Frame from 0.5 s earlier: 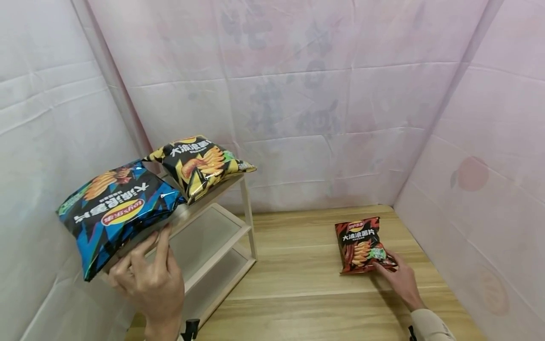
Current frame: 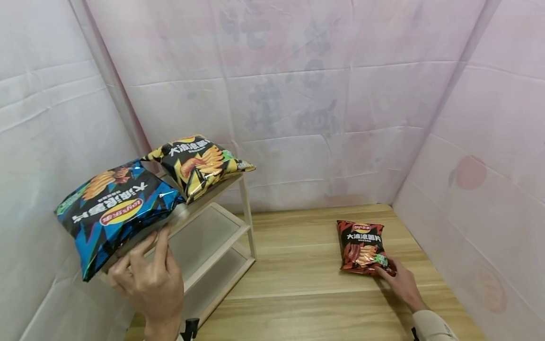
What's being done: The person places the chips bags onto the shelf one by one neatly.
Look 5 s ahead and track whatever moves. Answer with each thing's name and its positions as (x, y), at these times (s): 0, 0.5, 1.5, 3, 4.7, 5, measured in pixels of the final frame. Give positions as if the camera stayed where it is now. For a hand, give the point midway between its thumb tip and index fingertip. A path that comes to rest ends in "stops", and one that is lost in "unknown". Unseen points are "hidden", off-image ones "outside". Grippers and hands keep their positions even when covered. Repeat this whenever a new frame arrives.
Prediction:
red chips bag: (363, 248) (364, 249) (362, 247) (363, 247) (360, 281) (360, 283)
right hand: (393, 265) (393, 264) (376, 252) (368, 251) (361, 258) (361, 254)

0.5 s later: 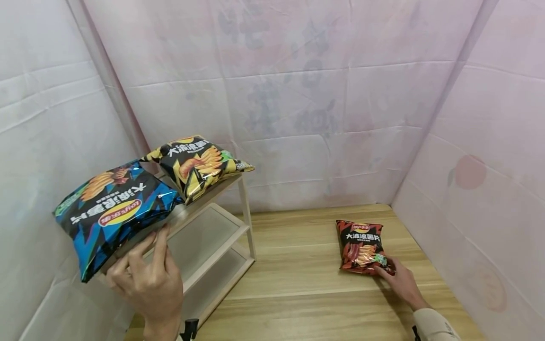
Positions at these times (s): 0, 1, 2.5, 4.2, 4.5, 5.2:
red chips bag: (363, 248) (362, 247) (362, 246) (359, 280) stops
right hand: (392, 264) (375, 252) (367, 250) (360, 257) (361, 253) (364, 262)

